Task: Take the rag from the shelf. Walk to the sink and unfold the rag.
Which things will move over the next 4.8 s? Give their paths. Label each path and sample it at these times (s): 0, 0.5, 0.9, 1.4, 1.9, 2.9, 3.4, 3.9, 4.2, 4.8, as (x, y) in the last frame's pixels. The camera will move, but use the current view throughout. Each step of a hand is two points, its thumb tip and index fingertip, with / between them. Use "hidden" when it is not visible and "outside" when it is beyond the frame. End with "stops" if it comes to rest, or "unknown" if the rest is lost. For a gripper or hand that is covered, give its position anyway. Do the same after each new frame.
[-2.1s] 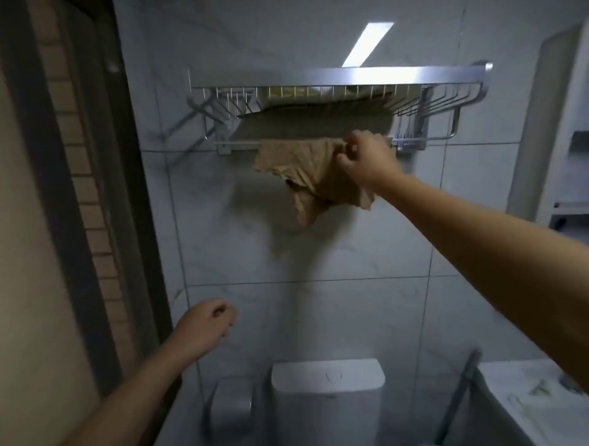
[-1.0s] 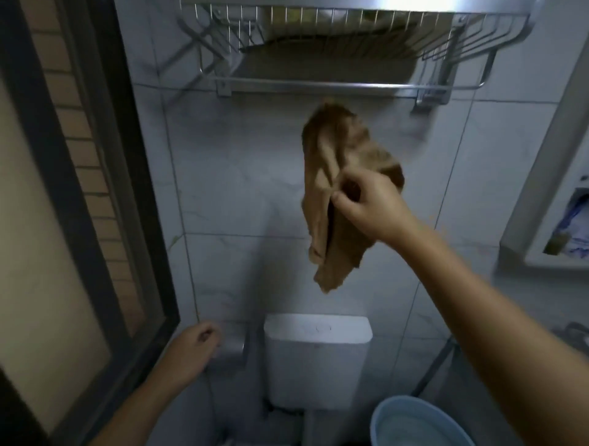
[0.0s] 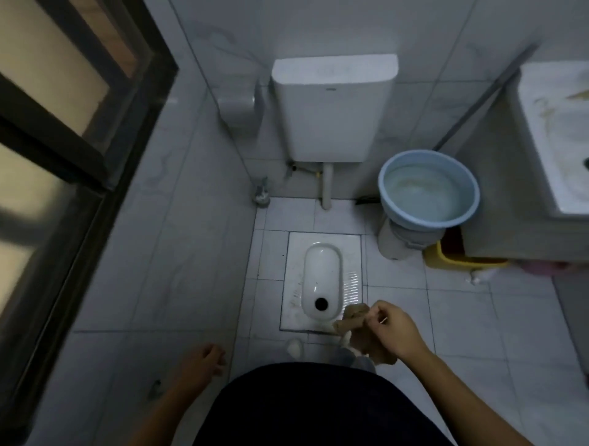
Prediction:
brown cloth rag: (364, 335) outside outside outside outside outside outside outside outside outside
left hand: (217, 352)/(224, 362) (310, 334)/(305, 345) (379, 370)/(370, 380) (462, 369)/(449, 375) outside outside outside outside outside outside
right hand: (369, 319)/(369, 324) outside outside outside outside outside outside outside outside outside

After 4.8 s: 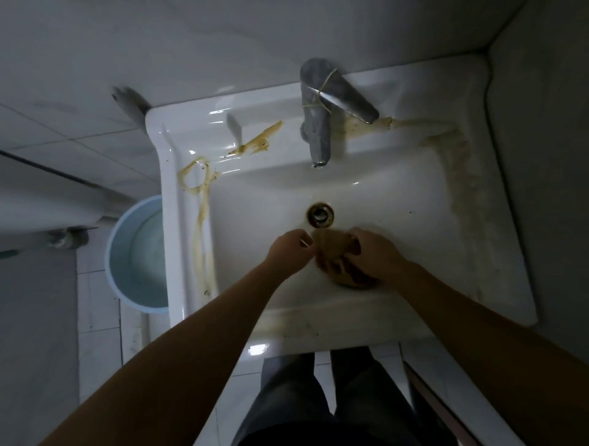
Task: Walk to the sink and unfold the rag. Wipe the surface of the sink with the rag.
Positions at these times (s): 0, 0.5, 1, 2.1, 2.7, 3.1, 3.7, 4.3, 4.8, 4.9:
brown cloth rag: (339, 257) (350, 256) (318, 227) (320, 185) (321, 257) (321, 243) (321, 241) (284, 247) (306, 243) (332, 239)
left hand: (317, 247)/(311, 248) (332, 237)/(332, 234) (281, 184)/(277, 198) (228, 153)/(220, 170) (262, 266)/(260, 274) (270, 228)/(262, 222) (277, 251)/(274, 249) (253, 253)/(248, 245) (260, 260)/(260, 256) (261, 262)/(262, 260)
right hand: (344, 252)/(347, 239) (356, 235)/(364, 237) (333, 232)/(341, 214) (381, 183)/(405, 177) (394, 262)/(394, 268) (371, 219)/(373, 208) (369, 240)/(379, 237) (307, 244)/(320, 238) (327, 238)/(330, 230) (356, 232)/(356, 228)

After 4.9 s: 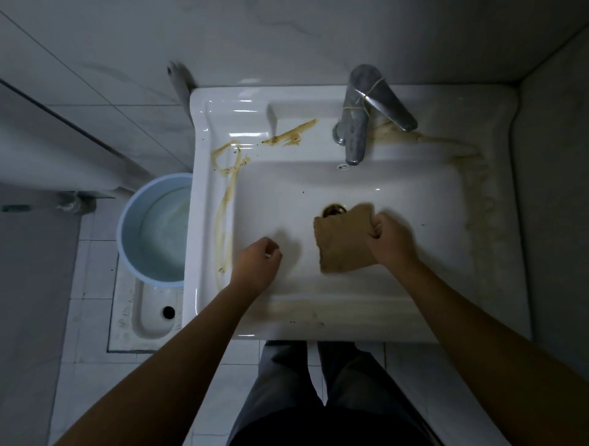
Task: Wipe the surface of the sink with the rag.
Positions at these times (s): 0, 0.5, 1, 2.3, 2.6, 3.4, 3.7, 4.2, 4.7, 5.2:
brown cloth rag: (345, 239) (347, 243) (315, 240) (313, 130) (271, 137) (218, 150) (217, 197) (189, 143) (236, 163) (217, 225)
left hand: (276, 250)/(276, 249) (270, 254)/(272, 250) (206, 244)/(208, 233) (205, 235)/(202, 217) (204, 234)/(202, 217) (203, 266)/(197, 244) (215, 283)/(202, 254) (211, 285)/(201, 255) stops
right hand: (369, 236)/(370, 232) (356, 240)/(367, 231) (317, 242)/(319, 229) (310, 150)/(320, 124) (271, 156)/(279, 132) (235, 171)/(221, 145) (232, 214)/(215, 191) (209, 162)/(190, 145) (251, 178)/(238, 159) (234, 245)/(214, 217)

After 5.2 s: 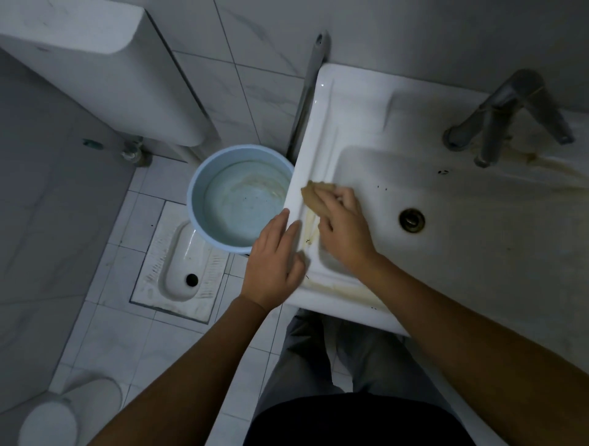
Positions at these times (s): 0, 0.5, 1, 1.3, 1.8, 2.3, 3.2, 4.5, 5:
brown cloth rag: (317, 198) (319, 229) (324, 286) (303, 272) (374, 296) (332, 284) (313, 276) (447, 324) (454, 312)
left hand: (299, 254)/(294, 225) (292, 291)/(281, 260) (292, 292)/(282, 259) (292, 292)/(284, 261) (309, 298)/(302, 278) (308, 297)/(296, 271) (302, 298)/(292, 273) (369, 321)/(360, 298) (418, 318)/(405, 293)
right hand: (327, 221)/(317, 188) (333, 244)/(317, 218) (339, 288)/(316, 271) (319, 284)/(298, 258) (389, 308)/(369, 285) (346, 293)/(325, 275) (326, 284)/(306, 264) (464, 353)/(450, 319) (461, 334)/(457, 304)

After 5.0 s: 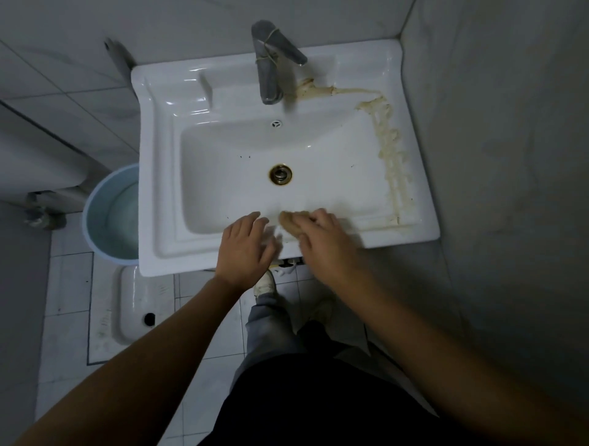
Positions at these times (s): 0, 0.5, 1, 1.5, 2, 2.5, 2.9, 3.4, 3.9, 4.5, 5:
brown cloth rag: (293, 223) (360, 218) (392, 195) (381, 155) (369, 112) (361, 116) (350, 86) (369, 78) (353, 95) (318, 92) (292, 94)
left hand: (272, 240)/(265, 227) (271, 246)/(265, 234) (293, 236)/(283, 231) (293, 234)/(283, 229) (294, 235)/(285, 230) (294, 236)/(286, 228) (296, 237)/(288, 230) (294, 241)/(287, 230) (294, 239)/(288, 229) stops
right hand: (303, 238)/(294, 216) (365, 232)/(359, 214) (400, 218)/(394, 196) (394, 178)/(387, 158) (385, 137)/(378, 111) (375, 141)/(366, 115) (350, 113)/(357, 87) (370, 114)/(376, 83) (361, 128)/(356, 96) (336, 116)/(320, 89) (308, 115)/(295, 93)

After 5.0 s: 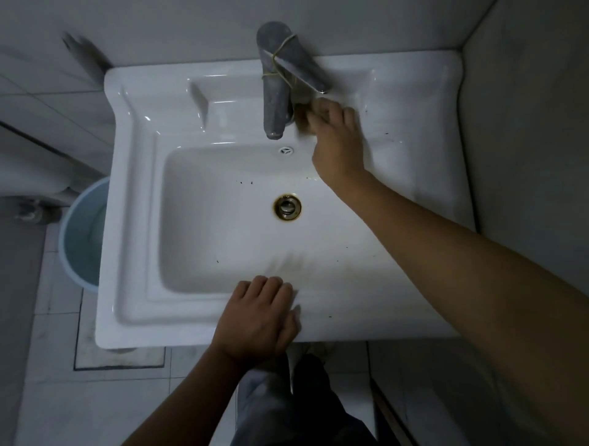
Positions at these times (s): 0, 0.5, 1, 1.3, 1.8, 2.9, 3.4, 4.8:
brown cloth rag: (308, 117) (326, 102) (370, 122) (396, 146) (398, 170) (334, 109) (346, 128) (391, 305)
left hand: (295, 309)/(287, 296) (295, 307)/(286, 297) (296, 308)/(286, 297) (295, 311)/(286, 299) (294, 310)/(284, 299) (295, 312)/(287, 298) (294, 312)/(286, 299) (260, 324)/(255, 295)
right hand: (326, 145)/(312, 115) (325, 132)/(325, 100) (396, 154)/(381, 118) (403, 182)/(404, 146) (412, 185)/(401, 161) (341, 135)/(345, 108) (369, 147)/(355, 124) (396, 328)/(400, 313)

